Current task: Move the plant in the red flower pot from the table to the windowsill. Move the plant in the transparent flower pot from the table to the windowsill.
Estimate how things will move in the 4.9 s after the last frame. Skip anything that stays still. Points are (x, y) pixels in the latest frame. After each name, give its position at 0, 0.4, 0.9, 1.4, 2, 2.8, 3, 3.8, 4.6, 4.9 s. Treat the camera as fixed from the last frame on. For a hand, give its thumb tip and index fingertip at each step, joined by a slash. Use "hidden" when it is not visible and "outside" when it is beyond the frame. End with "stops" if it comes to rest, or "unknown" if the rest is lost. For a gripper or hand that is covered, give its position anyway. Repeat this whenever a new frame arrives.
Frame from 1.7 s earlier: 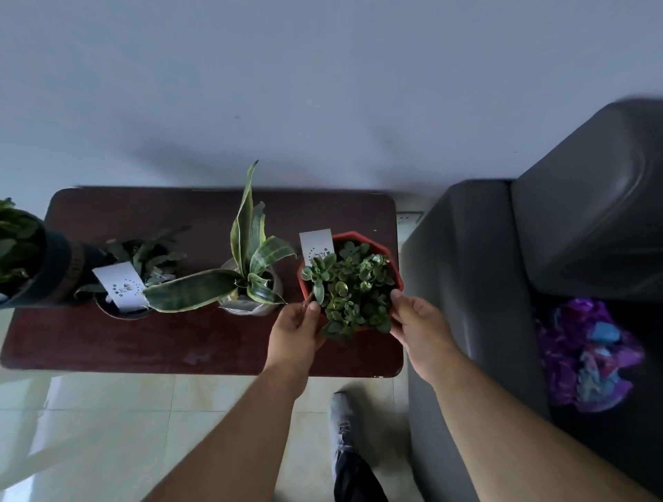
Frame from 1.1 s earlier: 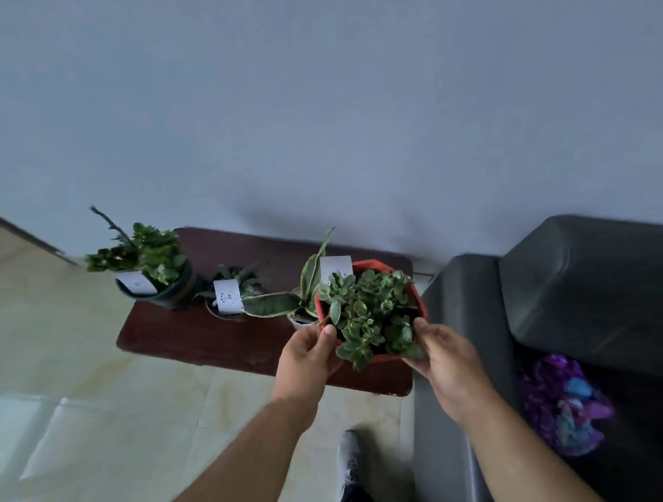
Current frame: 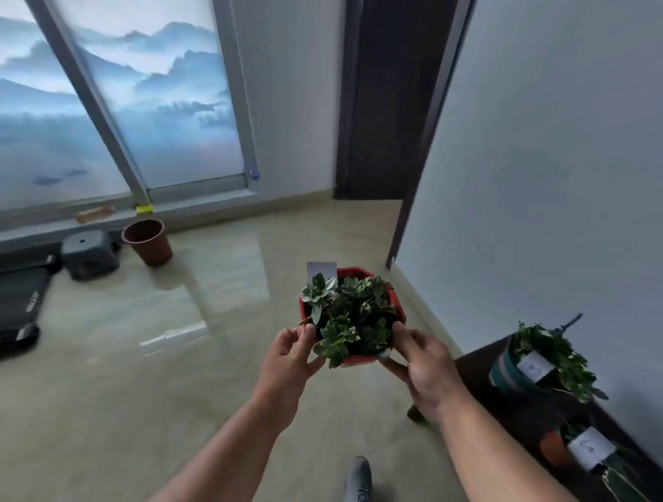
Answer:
leafy succulent in red octagonal pot: (351, 315) (278, 226) (219, 177) (179, 137) (167, 119) (143, 133) (146, 141) (163, 190) stops
left hand: (314, 329)/(316, 338) (249, 237)/(253, 248) (196, 189)/(200, 196) (161, 148)/(162, 153) (153, 129)/(156, 134) (131, 138)/(131, 141) (133, 147)/(133, 150) (153, 197)/(153, 199) (150, 196)/(151, 198) (138, 161)/(137, 167)
right hand: (398, 325)/(387, 343) (309, 227)/(302, 239) (243, 175)/(242, 186) (202, 139)/(204, 146) (185, 122)/(189, 128) (161, 143)/(163, 144) (161, 151)/(163, 152) (175, 196)/(176, 195) (173, 192)/(178, 195) (165, 159)/(173, 165)

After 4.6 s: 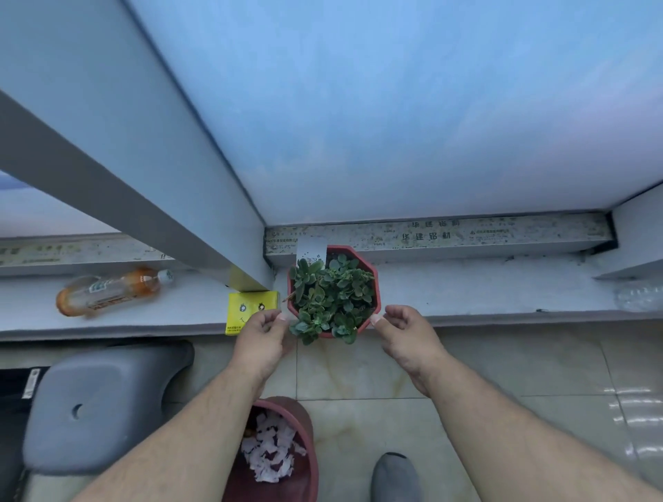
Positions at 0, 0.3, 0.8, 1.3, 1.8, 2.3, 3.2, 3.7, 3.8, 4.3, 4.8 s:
left hand: (284, 314)/(286, 316) (266, 330)/(250, 311) unknown
right hand: (370, 316)/(380, 311) (467, 336)/(470, 324) unknown

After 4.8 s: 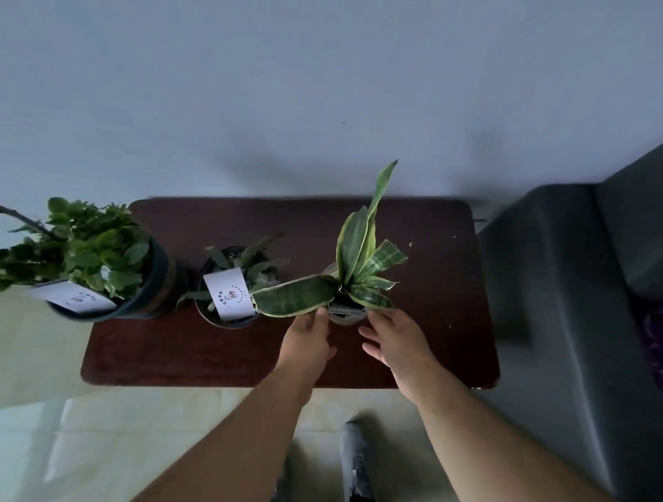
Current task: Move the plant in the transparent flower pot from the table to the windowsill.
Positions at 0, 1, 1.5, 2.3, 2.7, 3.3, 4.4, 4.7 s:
snake plant in transparent pot: (346, 292) (334, 259) hidden hidden hidden hidden hidden hidden
left hand: (321, 308)/(330, 310) (305, 297)/(304, 272) unknown
right hand: (368, 312)/(364, 308) (369, 298)/(358, 277) unknown

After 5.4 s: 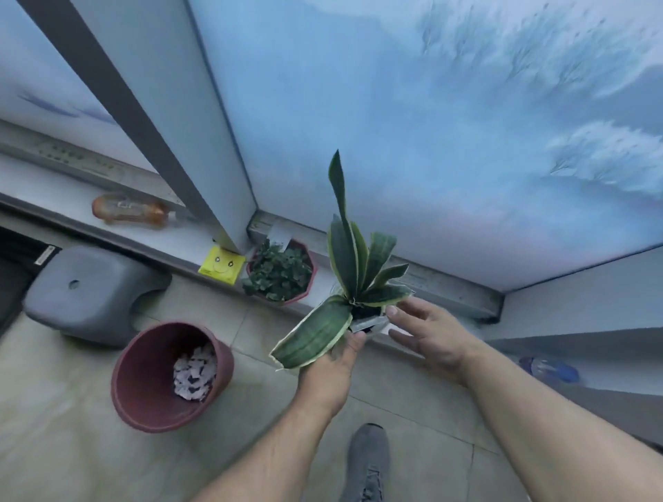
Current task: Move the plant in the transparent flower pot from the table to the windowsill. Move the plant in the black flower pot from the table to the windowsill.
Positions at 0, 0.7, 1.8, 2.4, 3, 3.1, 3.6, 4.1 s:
snake plant in transparent pot: (358, 305) (353, 272) (349, 244) (349, 244) (349, 244) hidden hidden hidden
left hand: (363, 334)/(356, 320) (359, 312)/(346, 306) (368, 309)/(353, 308) unknown
right hand: (388, 314)/(379, 312) (369, 290)/(363, 290) (390, 280)/(391, 275) unknown

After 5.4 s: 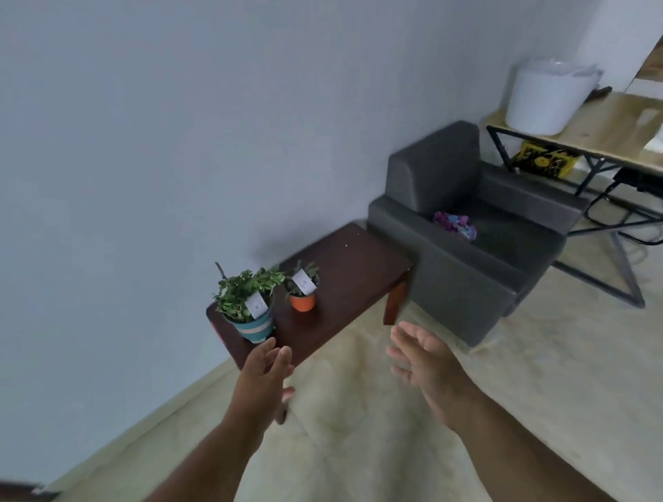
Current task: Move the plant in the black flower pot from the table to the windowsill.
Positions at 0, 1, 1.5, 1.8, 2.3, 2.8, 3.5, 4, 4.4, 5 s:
small cactus in black and orange pot: (302, 291) (302, 291) (302, 291) (301, 291) (317, 270) (253, 279) outside hidden hidden hidden
left hand: (288, 348)/(277, 339) (302, 283)/(289, 290) (302, 292)/(289, 298) (300, 295)/(294, 298) (316, 277)/(313, 273) (263, 289)/(255, 284) outside unknown
right hand: (393, 326)/(397, 320) (331, 250)/(335, 253) (316, 282)/(312, 279) (313, 284)/(309, 282) (331, 262)/(324, 262) (277, 259)/(269, 263) outside unknown

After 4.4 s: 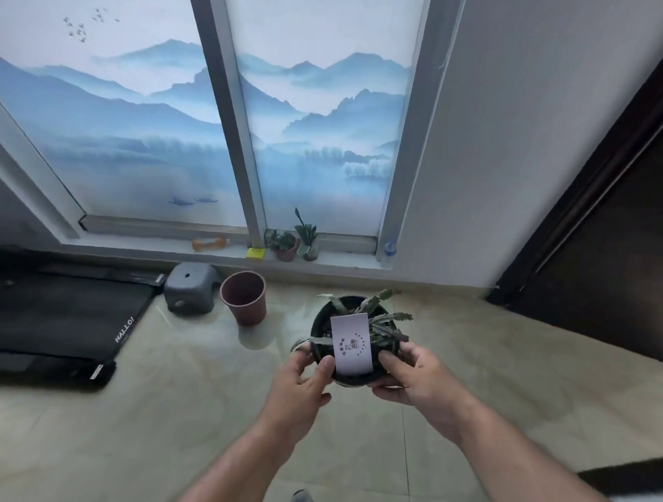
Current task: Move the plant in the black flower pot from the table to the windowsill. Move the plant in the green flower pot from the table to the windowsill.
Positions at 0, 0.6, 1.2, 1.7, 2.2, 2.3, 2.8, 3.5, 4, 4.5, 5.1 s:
small cactus in black and orange pot: (354, 341) (335, 227) (338, 198) (331, 207) (332, 240) (332, 243) (335, 245) (335, 238) (335, 238) hidden hidden
left hand: (331, 359)/(325, 342) (323, 235)/(320, 232) (329, 205)/(323, 203) (327, 215)/(324, 212) (332, 247)/(330, 246) (332, 250)/(331, 249) (336, 250)/(334, 253) (325, 205)/(317, 208) (332, 114)/(328, 112) (444, 138)/(455, 130) outside
right hand: (379, 357)/(371, 351) (351, 232)/(347, 231) (351, 203)/(348, 204) (341, 209)/(338, 210) (341, 241)/(338, 241) (341, 243)/(338, 243) (342, 244)/(340, 245) (342, 203)/(344, 207) (358, 115)/(365, 126) (480, 154)/(497, 170) unknown

